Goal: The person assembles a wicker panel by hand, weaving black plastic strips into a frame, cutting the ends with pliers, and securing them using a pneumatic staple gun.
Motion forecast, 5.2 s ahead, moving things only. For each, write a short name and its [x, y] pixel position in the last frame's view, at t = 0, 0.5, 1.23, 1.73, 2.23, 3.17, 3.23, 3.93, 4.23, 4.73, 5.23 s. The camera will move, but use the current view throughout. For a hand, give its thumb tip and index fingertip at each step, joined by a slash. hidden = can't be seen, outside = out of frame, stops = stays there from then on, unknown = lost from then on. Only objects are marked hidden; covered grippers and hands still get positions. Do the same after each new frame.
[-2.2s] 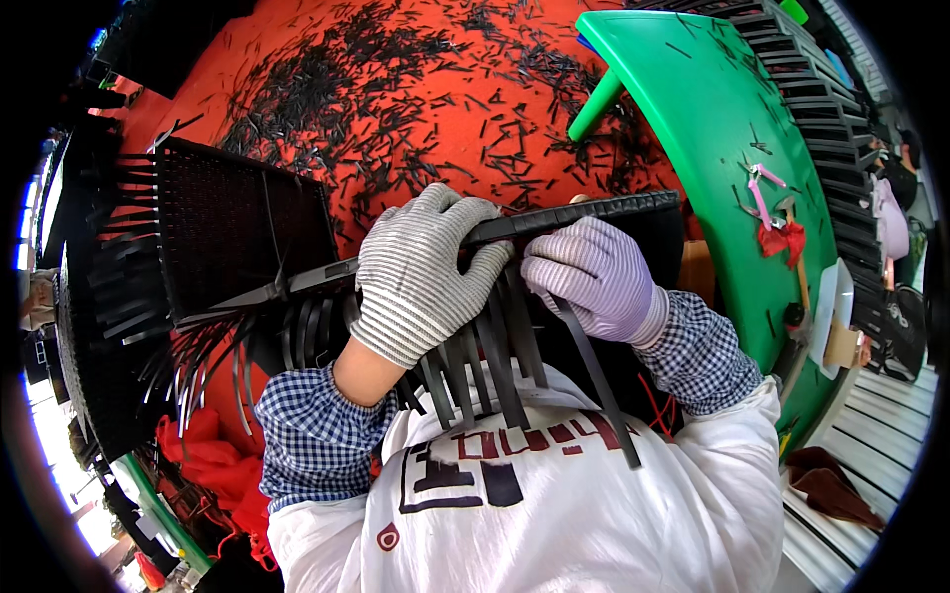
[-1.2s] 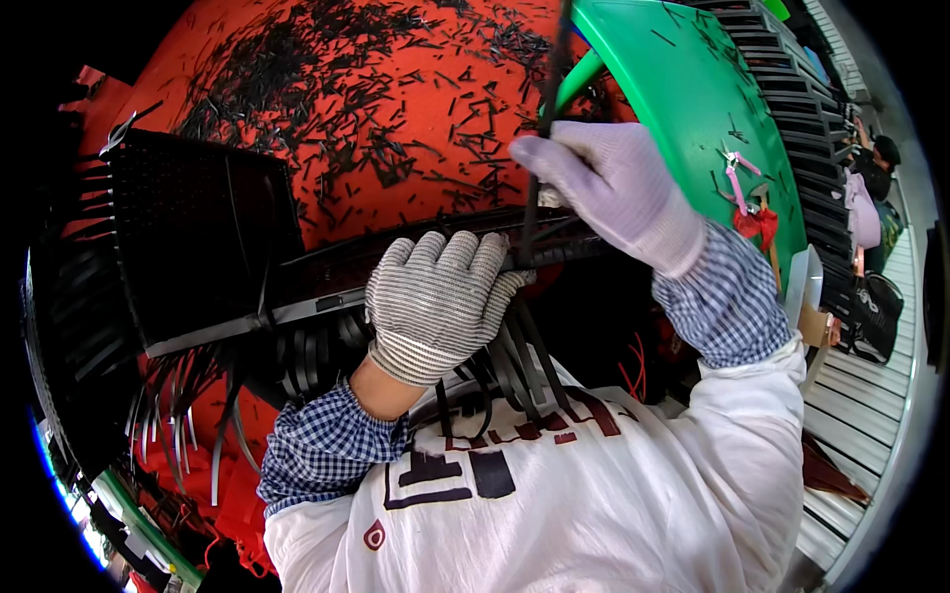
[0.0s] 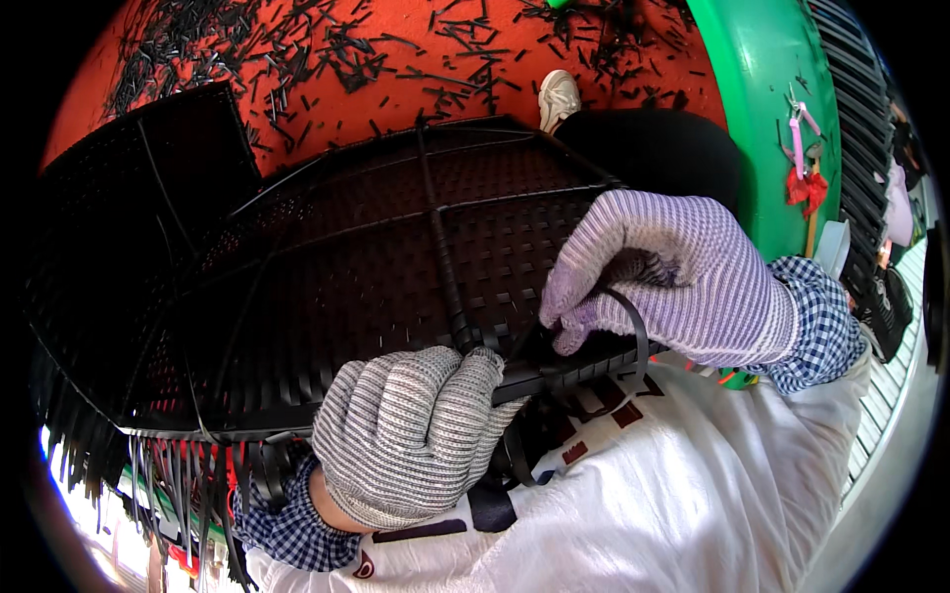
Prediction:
black woven wicker panel frame: [364, 282] [333, 304] [285, 352] [241, 387] [213, 410] [269, 388] [267, 384] [243, 327] [233, 333] [233, 350] [230, 330]
black plastic strip: [635, 323] [614, 334] [578, 321] [518, 535] [540, 528] hidden hidden hidden [428, 162] [376, 287] [366, 359]
left hand: [500, 400]/[483, 358] [489, 389]/[480, 373] [501, 418]/[504, 410] outside/[442, 533] [472, 567]/[476, 476] [597, 477]/[639, 469] [559, 432]/[621, 420] [464, 256]/[447, 202] [492, 249]/[504, 205] [482, 242]/[501, 196] [465, 254]/[443, 212]
right hand: [580, 328]/[566, 300] [537, 303]/[531, 278] [541, 302]/[523, 258] [534, 356]/[530, 316] [517, 361]/[512, 330] [499, 342]/[511, 318] [504, 328]/[509, 308] [435, 465]/[464, 454] [586, 280]/[656, 192] [579, 238]/[622, 181] [448, 356]/[439, 318]

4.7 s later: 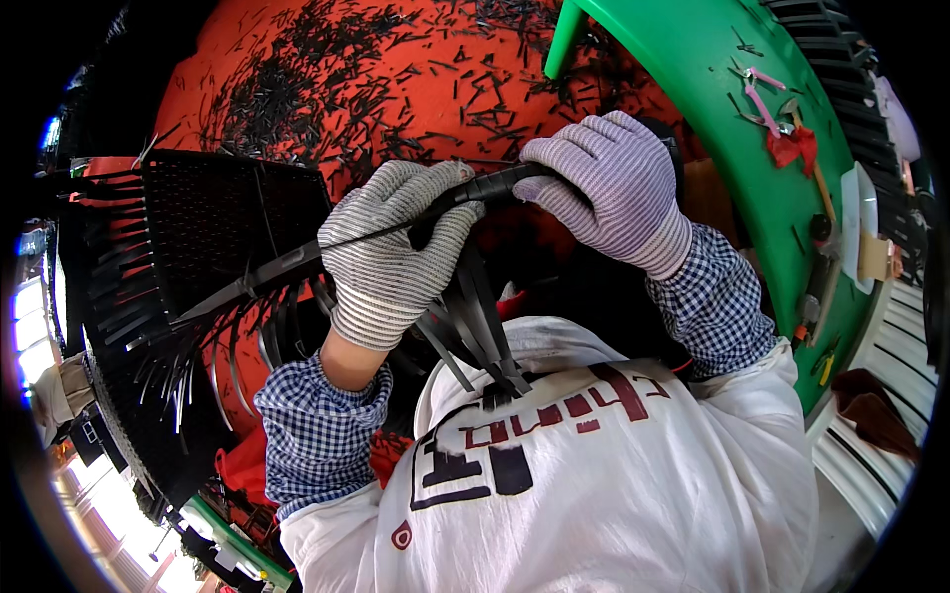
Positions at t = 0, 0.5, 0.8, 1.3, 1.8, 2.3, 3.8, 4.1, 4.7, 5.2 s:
black woven wicker panel frame: [312, 252] [312, 261] [320, 260] [328, 257] [326, 257] [305, 241] [437, 193] [437, 197] [326, 244] [327, 242]
black plastic strip: [398, 228] [378, 232] [398, 192] [446, 111] [434, 121] [386, 114] [380, 85] [394, 79] [421, 84] [423, 84]
pneumatic staple gun: [819, 264] [819, 264] [819, 264] [819, 264] [819, 264] [819, 264] [817, 237] [898, 242] [564, 251] [551, 270]
left hand: [460, 205]/[458, 169] [460, 224]/[441, 197] [469, 224]/[454, 189] [485, 218]/[458, 182] [477, 215]/[457, 179] [453, 166]/[439, 142] [440, 131]/[419, 131] [442, 132]/[422, 130] [457, 135]/[431, 135] [459, 136]/[434, 142]
right hand: [520, 192]/[537, 151] [427, 244]/[412, 205] [435, 239]/[426, 209] [443, 185]/[437, 173] [443, 163]/[427, 140] [520, 150]/[526, 103] [812, 262]/[832, 255] [867, 253]/[871, 248] [583, 303]/[579, 226] [585, 304]/[565, 250]

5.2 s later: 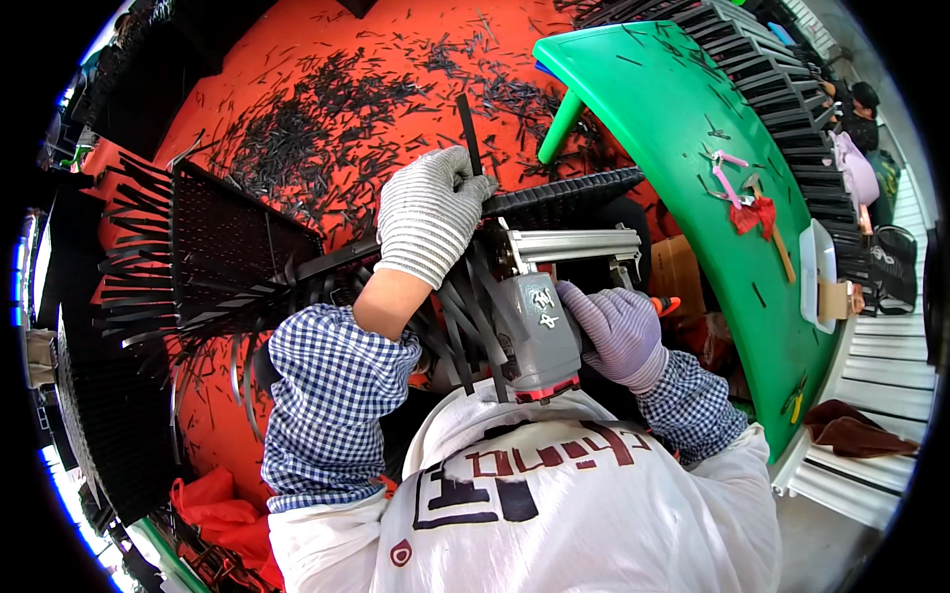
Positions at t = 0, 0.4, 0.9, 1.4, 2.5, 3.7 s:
black woven wicker panel frame: [364, 249] [364, 250] [363, 252] [365, 250] [472, 238] [463, 241]
black plastic strip: [469, 136] [468, 136] [467, 137] [465, 137] [422, 169] hidden
pneumatic staple gun: [543, 304] [545, 306] [533, 308] [534, 306] [762, 280] hidden
left hand: [489, 182]/[467, 184] [488, 183]/[464, 182] [484, 184]/[460, 183] [487, 182]/[464, 184] [467, 231]/[443, 195] [442, 255]/[422, 221]
right hand: [572, 330]/[561, 279] [572, 329]/[565, 278] [568, 323]/[551, 281] [569, 320]/[555, 278] [758, 307]/[776, 302] [720, 175]/[735, 163]

